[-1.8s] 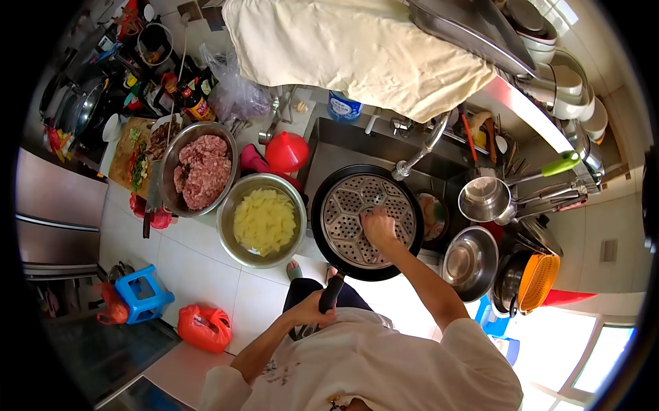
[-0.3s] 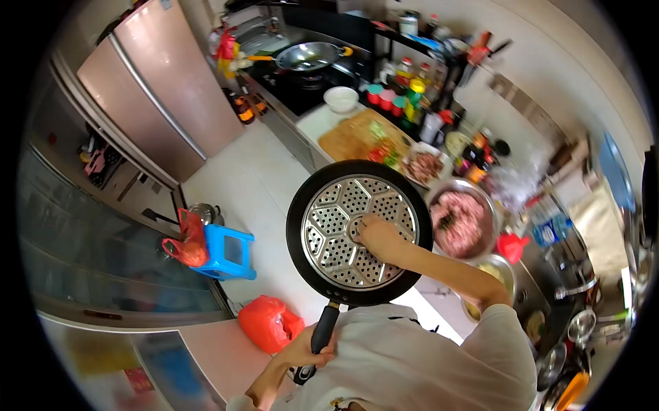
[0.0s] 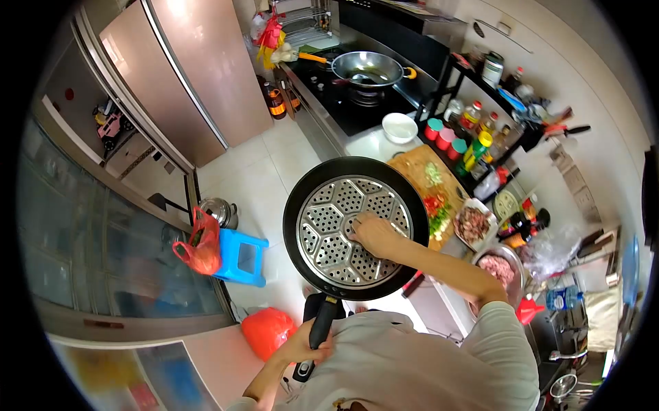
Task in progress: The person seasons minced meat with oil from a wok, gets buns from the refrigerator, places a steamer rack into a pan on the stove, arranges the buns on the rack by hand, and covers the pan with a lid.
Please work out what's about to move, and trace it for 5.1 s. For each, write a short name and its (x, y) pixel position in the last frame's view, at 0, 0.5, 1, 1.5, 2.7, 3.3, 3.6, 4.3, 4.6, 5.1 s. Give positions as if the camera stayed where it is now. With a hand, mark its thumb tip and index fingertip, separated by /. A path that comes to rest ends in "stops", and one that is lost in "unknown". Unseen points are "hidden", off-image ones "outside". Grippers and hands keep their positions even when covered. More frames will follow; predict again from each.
black frying pan: (355, 228) (280, 105) (267, 40) (288, 15) (320, 25) (318, 26) (314, 29) (314, 38) (317, 39) (321, 41)
perforated steel steamer rack: (354, 230) (281, 110) (267, 41) (288, 16) (319, 26) (318, 27) (312, 29) (313, 40) (315, 41) (320, 43)
stove control knob: hidden (289, 56) hidden hidden (311, 76) (313, 86) (314, 87) (317, 83) stops
left hand: (331, 356)/(326, 341) (236, 182)/(236, 173) (230, 79)/(229, 77) (254, 39)/(257, 39) (285, 35)/(290, 38) (289, 34)/(294, 37) (287, 35)/(291, 32) (279, 40)/(284, 37) stops
right hand: (352, 241)/(360, 232) (287, 126)/(294, 123) (275, 48)/(274, 42) (296, 29)/(297, 26) (311, 71)/(310, 79) (309, 84)/(316, 85) stops

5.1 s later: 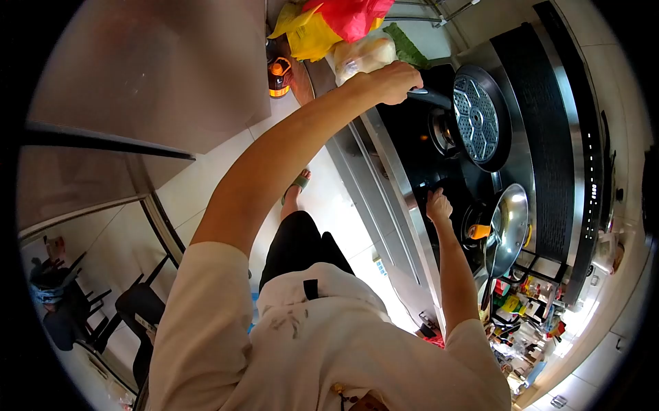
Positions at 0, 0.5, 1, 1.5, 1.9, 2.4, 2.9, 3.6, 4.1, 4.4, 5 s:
clear plastic bun bag: (364, 58) (364, 58) (378, 61) (360, 77) (375, 65) (395, 68) (396, 61) (396, 60) (392, 60) stops
left hand: (404, 95)/(420, 86) (404, 113)/(420, 103) (364, 73)/(360, 53) (363, 51)/(352, 48) (364, 42)/(360, 47) (402, 59)/(406, 54) (404, 64)/(406, 54) (394, 63)/(394, 60) (395, 58)/(396, 55) (389, 57)/(389, 54) (379, 51)/(377, 48)
right hand: (429, 190)/(438, 194) (429, 189)/(437, 193) (406, 173)/(413, 166) (373, 154)/(377, 147) (427, 127)/(429, 117) (416, 64)/(417, 61) (418, 65)/(418, 66) (419, 64)/(417, 61) (405, 64)/(403, 60) (409, 69)/(409, 62) (414, 60)/(421, 62)

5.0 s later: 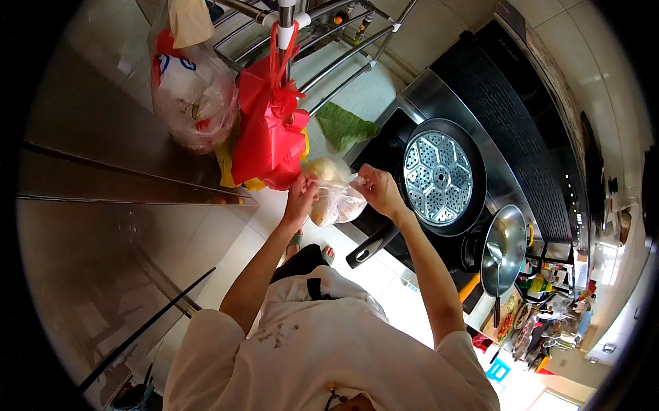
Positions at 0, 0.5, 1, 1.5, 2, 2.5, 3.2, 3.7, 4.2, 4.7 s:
clear plastic bun bag: (332, 191) (329, 193) (340, 192) (345, 191) (341, 186) (343, 180) (340, 177) (336, 174) (334, 181) (336, 183)
white bun: hidden hidden hidden hidden hidden (461, 165) (459, 179) stops
white bun: hidden hidden hidden hidden hidden hidden hidden hidden (393, 174) (408, 188)
white bun: hidden hidden hidden hidden hidden hidden hidden hidden (422, 165) (447, 196)
left hand: (318, 185)/(315, 178) (329, 181)/(330, 185) (315, 171)/(318, 168) (312, 170)/(319, 172) (294, 156)/(302, 156) (311, 157)/(319, 148) (309, 158)/(320, 151) (304, 160)/(313, 150) (296, 154)/(293, 158) (306, 161)/(312, 144)
right hand: (354, 185)/(362, 181) (340, 199)/(341, 190) (365, 210)/(358, 210) (319, 203)/(312, 190) (317, 201)/(313, 170) (432, 190)/(446, 163) (324, 203)/(319, 193) (301, 189)/(304, 170) (389, 197)/(405, 160) (409, 194)/(417, 174)

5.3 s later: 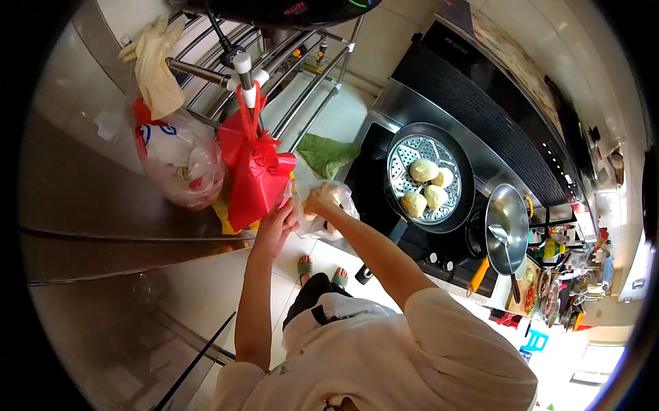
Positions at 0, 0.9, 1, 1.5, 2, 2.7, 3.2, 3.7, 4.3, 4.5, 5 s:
white bun: (339, 226) (339, 226) (339, 226) (413, 204) (459, 189) (449, 189) stops
left hand: (291, 202)/(295, 189) (300, 205)/(298, 185) (302, 205)/(302, 187) (320, 237)/(302, 205) (339, 228)/(336, 203) (297, 213)/(298, 195) (313, 226)/(312, 197) (321, 254)/(313, 224) (289, 284)/(277, 263) (283, 285)/(271, 264) (330, 243)/(333, 233)
right hand: (304, 213)/(314, 197) (422, 152)/(436, 134) (401, 164)/(399, 149) (332, 228)/(331, 226) (452, 194)/(466, 179) (449, 185)/(453, 185) (451, 182)/(452, 183) (442, 173)/(450, 157) (290, 98)/(285, 97) (281, 90)/(277, 92) (391, 145)/(387, 143)

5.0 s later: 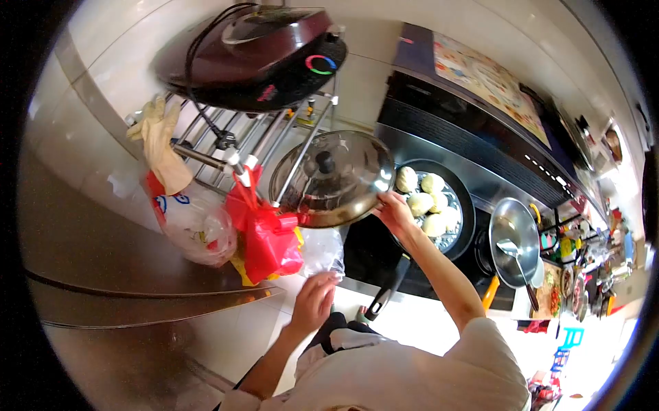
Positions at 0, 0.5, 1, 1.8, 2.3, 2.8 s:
steel lid with black knob: (332, 178) (377, 213) (385, 206) (428, 211) stops
left hand: (334, 290)/(336, 280) (388, 197)/(388, 190) (404, 190)/(405, 182) (451, 209)/(454, 200) (402, 193)/(404, 176) (318, 264)/(314, 241)
right hand: (381, 192)/(377, 191) (448, 241)/(441, 236) (451, 236)/(460, 229) (453, 325)/(455, 318) (450, 333)/(452, 324) (438, 347)/(439, 339)

